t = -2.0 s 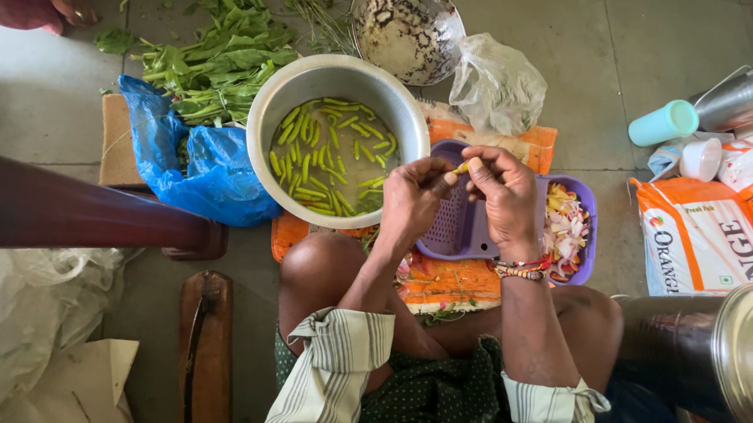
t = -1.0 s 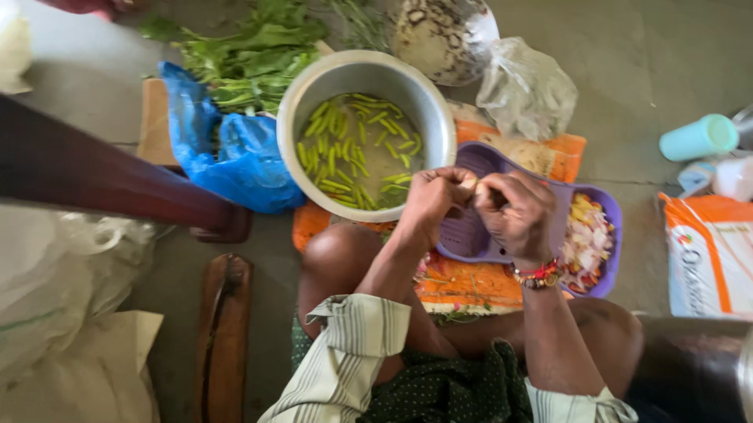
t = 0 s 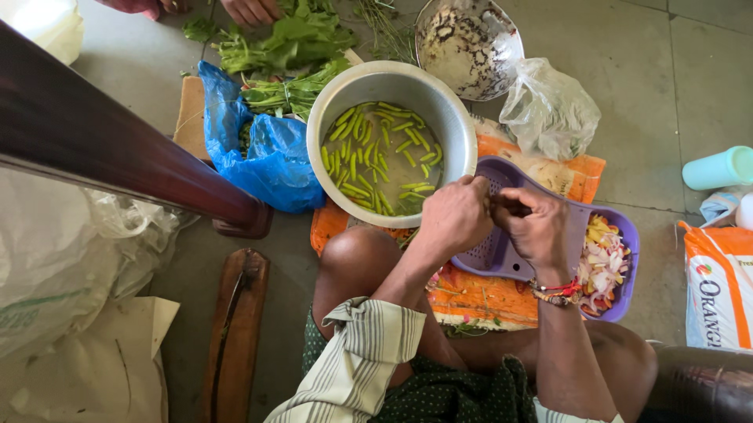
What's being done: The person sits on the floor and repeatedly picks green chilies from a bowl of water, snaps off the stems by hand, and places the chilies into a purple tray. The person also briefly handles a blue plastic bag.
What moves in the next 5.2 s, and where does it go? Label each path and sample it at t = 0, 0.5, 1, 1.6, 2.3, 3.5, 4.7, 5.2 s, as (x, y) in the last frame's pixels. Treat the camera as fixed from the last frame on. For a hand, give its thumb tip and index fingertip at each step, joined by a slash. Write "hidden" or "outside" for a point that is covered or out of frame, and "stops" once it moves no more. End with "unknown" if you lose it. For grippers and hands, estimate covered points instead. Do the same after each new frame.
left hand: (480, 203)/(479, 196) (495, 223)/(503, 219) (463, 267)/(465, 268) (485, 301)/(488, 290) (485, 289)/(486, 271) outside outside outside
right hand: (493, 206)/(494, 192) (528, 193)/(527, 182) (484, 184)/(482, 170) (635, 302)/(640, 294) outside outside outside outside

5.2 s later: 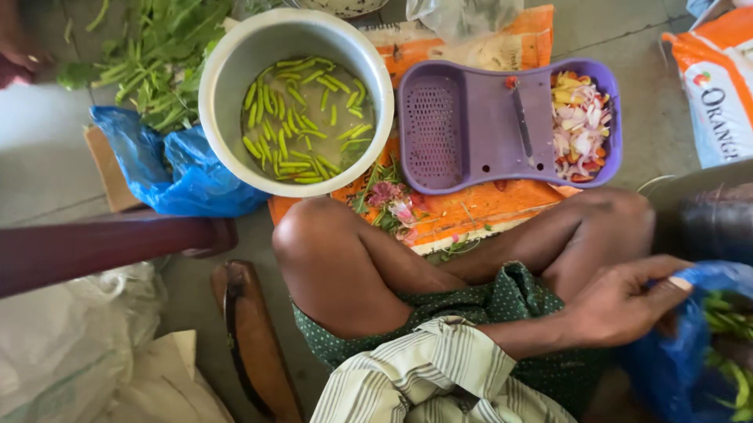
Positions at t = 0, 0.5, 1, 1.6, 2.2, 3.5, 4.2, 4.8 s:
blue plastic bag: (694, 335) (596, 292) (644, 263) (626, 272) (729, 353) (664, 290) (511, 237) (524, 236)
handful of green chilies: (730, 341) (676, 242) (421, 119) (427, 129) stops
handful of green chilies: hidden hidden hidden hidden hidden hidden (641, 223) (659, 244)
left hand: (680, 288)/(689, 286) (546, 214)/(554, 213) (540, 207)/(547, 206) (594, 218)/(602, 219) (657, 305)/(673, 297) (648, 236)/(659, 231) (438, 202)/(444, 199) (479, 219)/(471, 195)
right hand: (618, 299)/(626, 285) (659, 238)/(647, 223) (411, 117)/(420, 96) (665, 278)/(643, 266) (644, 372)/(651, 368) (566, 254)/(543, 238) (672, 247)/(632, 215) (625, 256)/(634, 227)

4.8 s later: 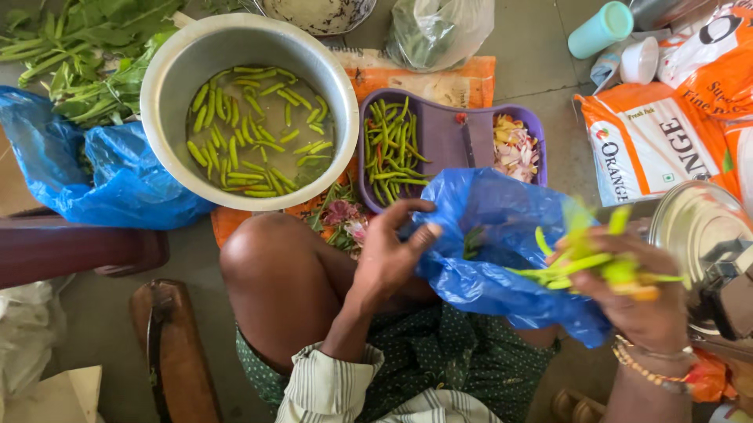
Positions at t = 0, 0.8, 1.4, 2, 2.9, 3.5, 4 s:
blue plastic bag: (500, 247) (477, 286) (488, 279) (495, 289) (442, 262) (439, 267) (428, 283)
handful of green chilies: (594, 261) (410, 143) (398, 143) stops
left hand: (444, 233)/(435, 211) (459, 338)/(458, 328) (454, 350)/(458, 342) (480, 280)/(488, 260) (493, 267)/(486, 248) (502, 268)/(492, 243) (469, 294)/(460, 269)
right hand: (569, 271)/(576, 246) (406, 157)/(429, 127) (389, 235)/(386, 229) (514, 335)/(498, 306) (404, 248)/(395, 242) (408, 241)/(401, 234) (410, 244)/(405, 236)

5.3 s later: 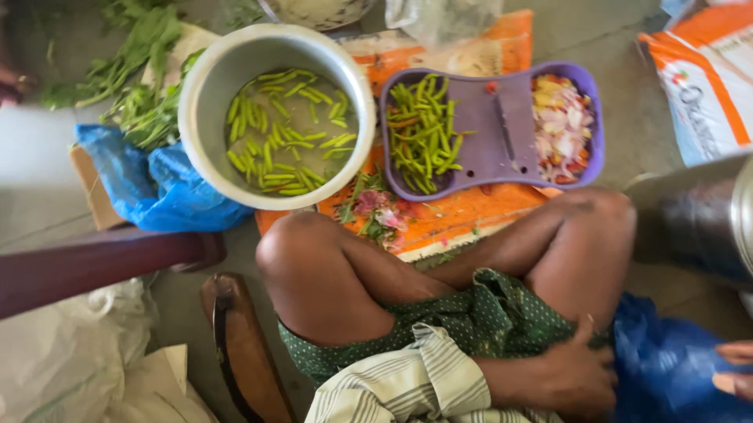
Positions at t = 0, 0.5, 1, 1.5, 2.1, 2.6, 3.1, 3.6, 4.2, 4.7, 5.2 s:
green chili: hidden hidden (453, 146) (456, 141) (449, 144) (445, 142) (441, 140) (481, 121) (452, 120) (374, 106) (292, 92)
left hand: (599, 407)/(603, 395) (470, 218)/(472, 221) (450, 125)/(456, 89) (440, 111)/(444, 131) (446, 134)/(447, 127) (445, 151)/(438, 147) (431, 131)/(436, 144) (432, 135)/(442, 146) (441, 138)/(430, 122) (413, 145)/(412, 135) (300, 98)/(303, 91)
right hand: (657, 340)/(652, 329) (443, 153)/(465, 147) (455, 145)/(451, 145) (466, 146)/(448, 153) (455, 153)/(456, 147) (454, 152)/(452, 145) (450, 134)/(451, 129) (489, 105)/(472, 108) (458, 121)/(456, 112) (437, 139)/(435, 136) (328, 71)/(328, 63)

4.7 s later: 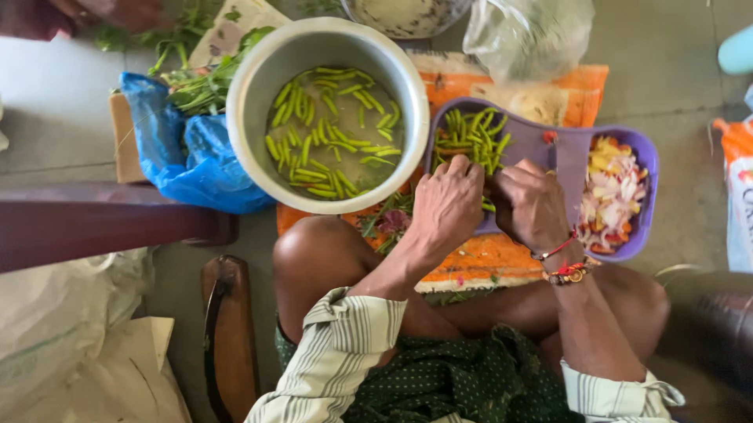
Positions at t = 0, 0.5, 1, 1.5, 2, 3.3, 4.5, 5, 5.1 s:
green chili: (440, 145) (363, 111) hidden hidden hidden hidden hidden hidden hidden
green chili: hidden hidden hidden (510, 164) (507, 170) (374, 106) hidden hidden hidden
green chili: hidden hidden hidden hidden hidden hidden (508, 162) (497, 180) (506, 161)
left hand: (469, 193)/(471, 184) (369, 119)/(374, 112) (387, 105)/(382, 94) (475, 169)/(479, 156) (484, 171)/(491, 164) (383, 112)/(374, 95) (486, 170)/(489, 160) (486, 171)/(491, 162) (484, 168)/(492, 155)
right hand: (496, 194)/(495, 191) (411, 103)/(412, 94) (512, 171)/(507, 142) (533, 158)/(538, 148) (515, 172)/(514, 151) (505, 129)/(503, 118) (507, 186)/(520, 137) (505, 166)/(507, 160) (492, 179)/(502, 155)

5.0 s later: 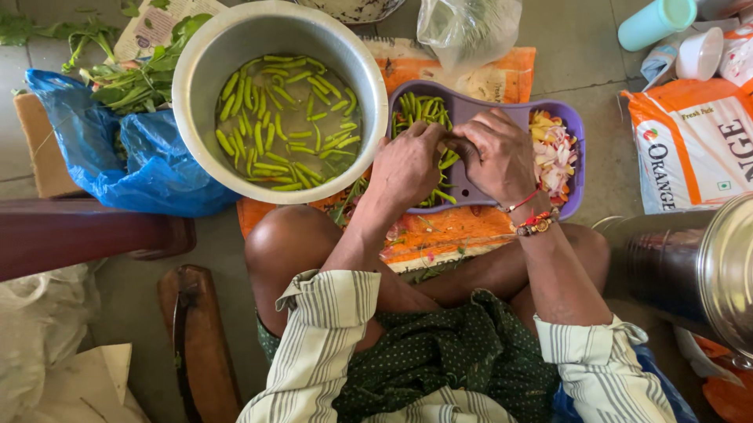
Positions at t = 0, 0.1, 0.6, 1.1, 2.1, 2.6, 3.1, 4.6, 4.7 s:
green chili: (449, 153) (456, 134) (445, 134) (446, 151) hidden hidden hidden hidden hidden
green chili: hidden hidden hidden hidden hidden (461, 159) (458, 167) (442, 153) (442, 155)
left hand: (438, 146)/(441, 137) (436, 143)/(442, 130) (436, 139)/(444, 130) (429, 152)/(436, 146) (391, 110)/(377, 106) (440, 144)/(455, 129) unknown
right hand: (456, 139)/(457, 132) (447, 150)/(454, 127) (455, 138)/(464, 129) (453, 153)/(456, 153) (443, 135)/(450, 130) (462, 140)/(461, 145) (461, 157)/(462, 160) (464, 167)/(461, 155) (465, 169)/(460, 159)

